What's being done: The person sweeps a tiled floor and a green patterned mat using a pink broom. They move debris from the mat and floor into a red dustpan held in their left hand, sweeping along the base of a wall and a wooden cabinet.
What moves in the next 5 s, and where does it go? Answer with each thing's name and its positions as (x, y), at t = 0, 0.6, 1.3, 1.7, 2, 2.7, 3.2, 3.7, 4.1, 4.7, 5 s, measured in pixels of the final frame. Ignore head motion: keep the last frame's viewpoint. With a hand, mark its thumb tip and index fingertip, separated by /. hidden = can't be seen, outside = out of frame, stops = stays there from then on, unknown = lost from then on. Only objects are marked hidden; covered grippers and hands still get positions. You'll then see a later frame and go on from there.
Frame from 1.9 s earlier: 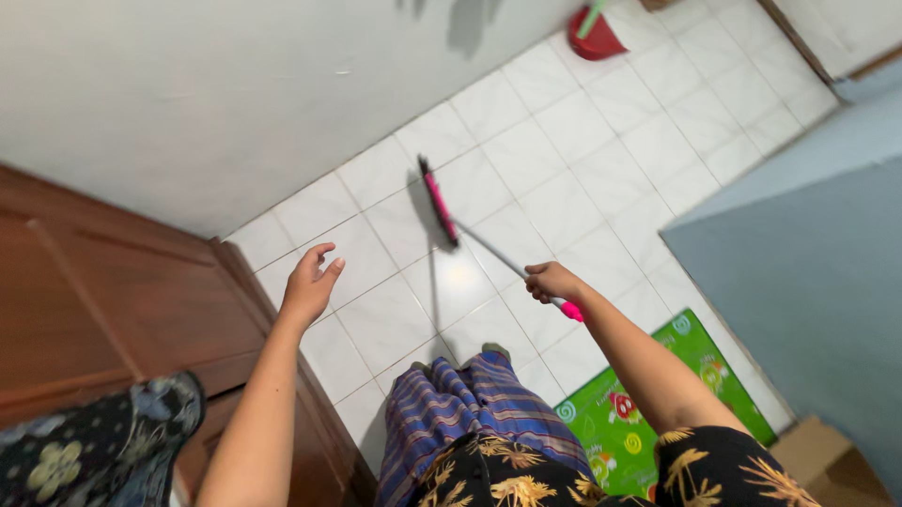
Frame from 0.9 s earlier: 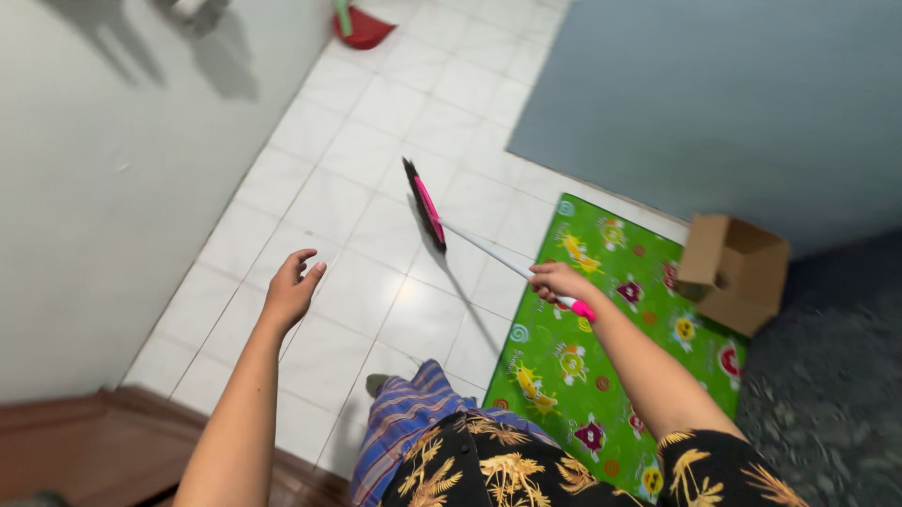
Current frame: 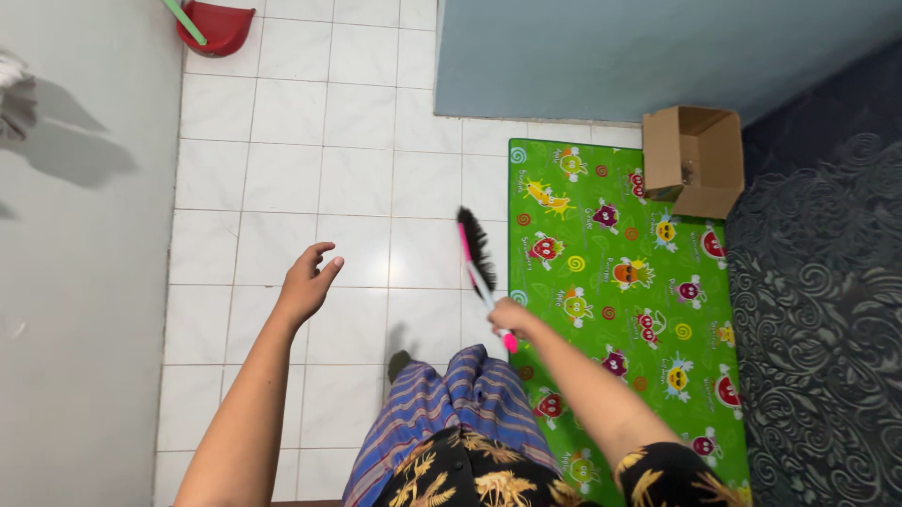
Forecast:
pink broom with gray handle: (479, 282) (441, 242) (458, 261) (556, 272) (679, 335) (639, 332) (718, 339) (693, 350) (725, 349) (796, 348) (722, 311)
left hand: (341, 260)/(331, 246) (325, 221)/(319, 209) (372, 215)/(368, 201) (471, 209)/(468, 191) (529, 220)/(523, 202) (607, 267)/(595, 248) (643, 274)/(630, 256) (674, 276)/(662, 257) (731, 276)/(720, 255) (759, 251)/(744, 233) (761, 240)/(745, 223)
right hand: (490, 319)/(491, 323) (485, 287)/(482, 274) (489, 307)/(484, 298) (582, 339)/(581, 320) (674, 378)/(670, 375) (643, 370)/(637, 368) (732, 407)/(723, 389) (690, 384)/(686, 385) (761, 422)/(749, 401) (786, 392)/(780, 392) (741, 362)/(728, 355)

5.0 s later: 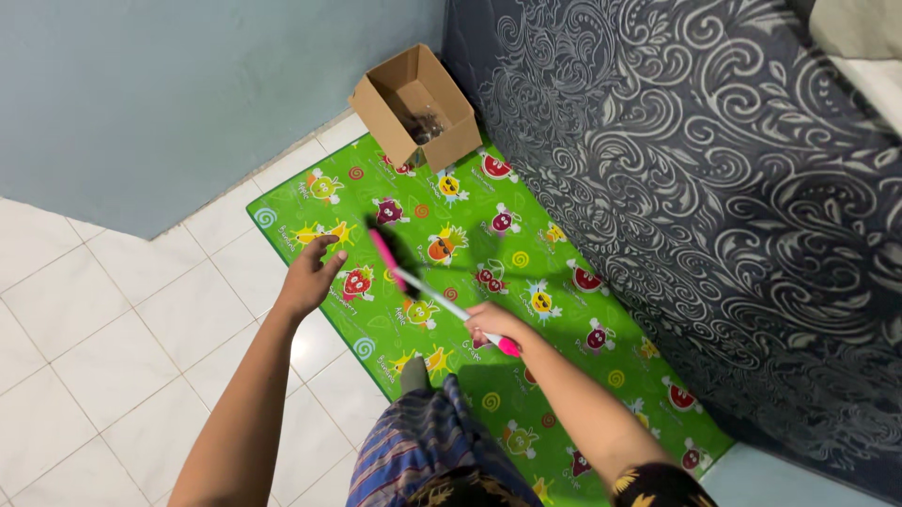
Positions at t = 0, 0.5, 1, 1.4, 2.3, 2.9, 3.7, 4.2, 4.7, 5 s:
pink broom with gray handle: (428, 292) (477, 258) (540, 214) (443, 233) (406, 270) (281, 328) (234, 373) (353, 230) (357, 222) (274, 263)
left hand: (343, 256)/(334, 240) (363, 223)/(352, 209) (364, 225)/(350, 214) (355, 281)/(333, 277) (255, 356)/(238, 351) (155, 433)/(142, 426) (103, 486)/(91, 478) (133, 361)/(121, 353) (173, 313)/(159, 312) (156, 326)/(141, 329)
right hand: (466, 328)/(460, 325) (531, 288)/(518, 278) (556, 235)/(561, 241) (466, 247)/(467, 250) (432, 287)/(432, 288) (340, 310)/(335, 313) (294, 343)/(293, 344) (389, 228)/(392, 231) (373, 237)/(376, 237) (315, 254)/(317, 255)

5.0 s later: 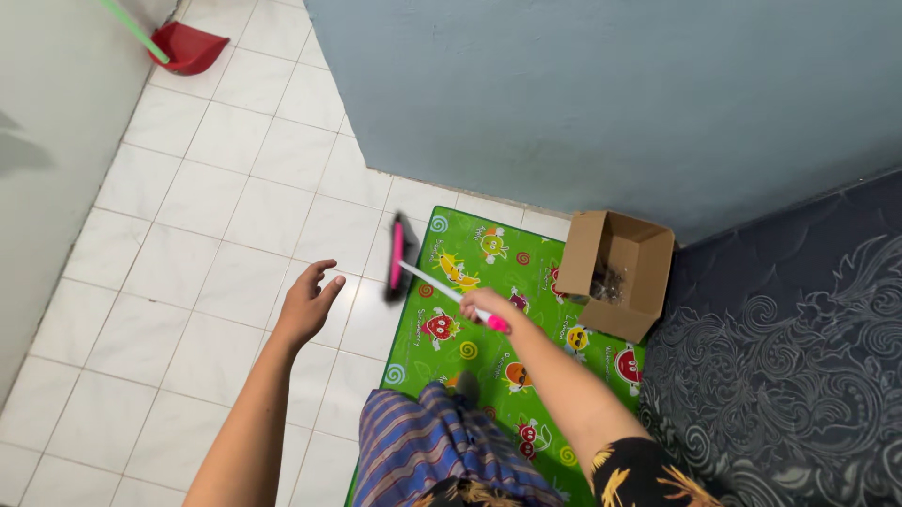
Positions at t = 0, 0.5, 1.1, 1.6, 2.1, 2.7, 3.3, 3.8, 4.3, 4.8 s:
pink broom with gray handle: (430, 280) (523, 263) (477, 261) (507, 247) (545, 248) (340, 202) (328, 215) (251, 202) (387, 228) (431, 294)
left hand: (342, 278)/(332, 263) (373, 212)/(364, 198) (368, 230)/(358, 217) (389, 211)/(381, 197) (365, 211)/(357, 199) (222, 228)/(216, 220) (166, 223)/(164, 218) (110, 283)/(105, 279) (210, 326)/(194, 322) (358, 486)/(334, 484)
right hand: (459, 303)/(459, 304) (566, 282)/(561, 285) (495, 282)/(493, 284) (549, 271)/(543, 271) (543, 264)/(545, 268) (391, 219)/(388, 218) (354, 221)/(358, 223) (305, 204)/(305, 207) (425, 209)/(430, 212) (452, 284)/(456, 286)

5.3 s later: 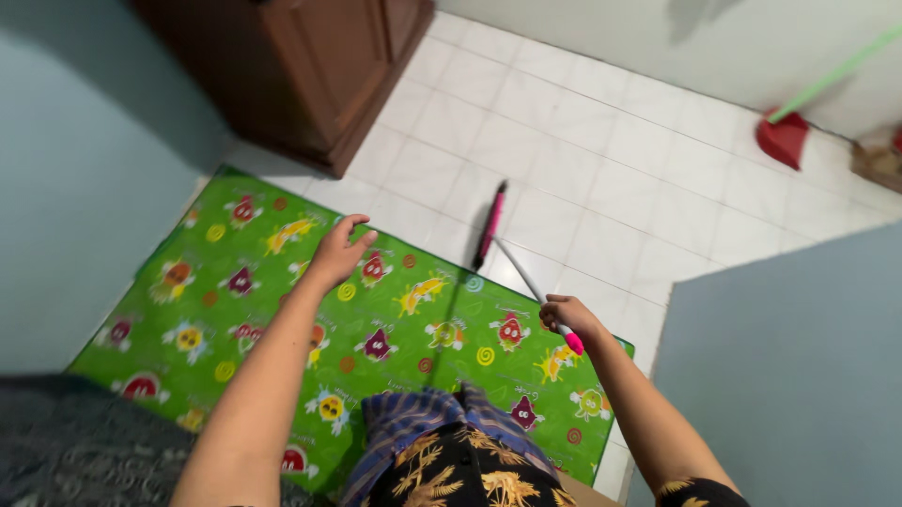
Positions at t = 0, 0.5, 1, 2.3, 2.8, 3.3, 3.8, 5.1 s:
pink broom with gray handle: (516, 265) (414, 298) (339, 286) (305, 249) (279, 275) (378, 201) (338, 245) (281, 250)
left hand: (375, 235)/(366, 219) (257, 319)/(248, 305) (186, 358)/(180, 348) (169, 343)/(156, 336) (153, 347)/(138, 345) (181, 322)/(164, 316) (152, 331)/(136, 323) (113, 292)/(103, 286)
right hand: (544, 307)/(539, 306) (461, 309)/(463, 316) (387, 312)/(386, 312) (359, 273)/(365, 272) (326, 271)/(329, 275) (408, 230)/(411, 231) (389, 247)/(393, 251) (335, 243)/(339, 247)

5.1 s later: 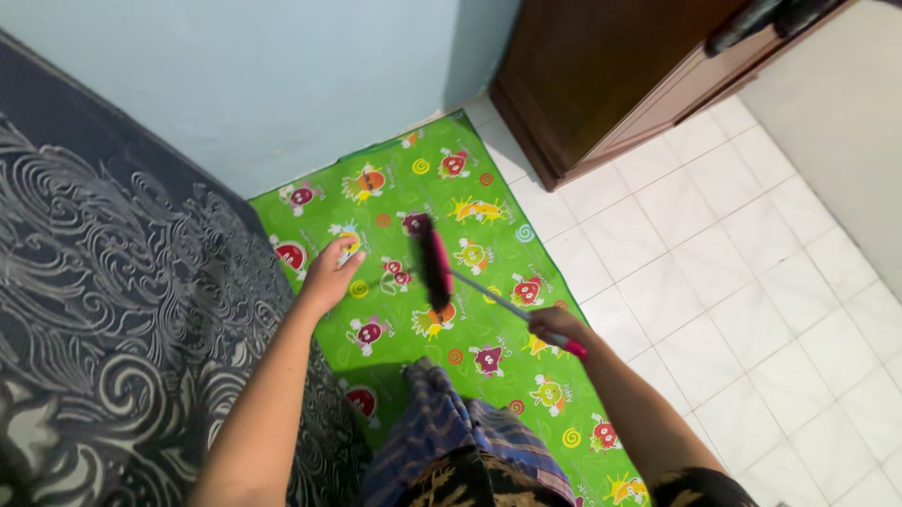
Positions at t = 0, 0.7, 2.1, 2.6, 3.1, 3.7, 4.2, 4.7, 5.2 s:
pink broom with gray handle: (478, 289) (416, 263) (396, 205) (411, 140) (512, 131) (461, 102) (542, 144) (503, 112) (595, 238)
left hand: (361, 256)/(352, 241) (331, 228)/(322, 212) (307, 165)/(299, 152) (288, 102)/(278, 91) (345, 72)/(338, 65) (400, 15)/(397, 10) (433, 15)/(433, 11) (455, 17)/(457, 14) (513, 67)/(517, 64)
right hand: (526, 317)/(527, 324) (467, 299)/(459, 293) (447, 235)/(439, 231) (450, 170)/(449, 174) (534, 156)/(530, 162) (485, 136)/(480, 142) (550, 177)/(546, 183) (509, 155)/(504, 155) (572, 268)/(568, 269)

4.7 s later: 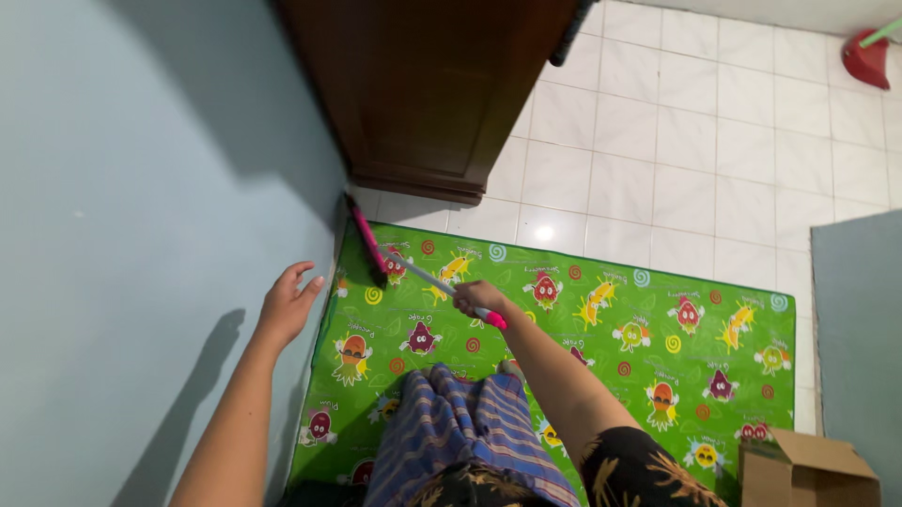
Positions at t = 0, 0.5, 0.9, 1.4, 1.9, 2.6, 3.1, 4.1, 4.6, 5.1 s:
pink broom with gray handle: (413, 268) (583, 284) (575, 287) (620, 265) (580, 256) (646, 252) (699, 270) (737, 428) (686, 349) (708, 471)
left hand: (321, 280)/(309, 266) (414, 264)/(405, 249) (464, 242)/(454, 226) (457, 230)/(444, 214) (504, 226)/(491, 211) (549, 205)/(534, 189) (597, 208)/(584, 191) (703, 238)/(697, 226) (708, 260)/(704, 251) (747, 322)/(744, 314)
right hand: (456, 295)/(452, 297) (595, 324)/(592, 327) (622, 335)/(612, 324) (622, 310)/(620, 308) (623, 287)/(612, 284) (684, 295)/(671, 287) (702, 311)/(695, 307) (718, 441)/(716, 443) (681, 394)/(678, 391) (653, 489)/(654, 485)

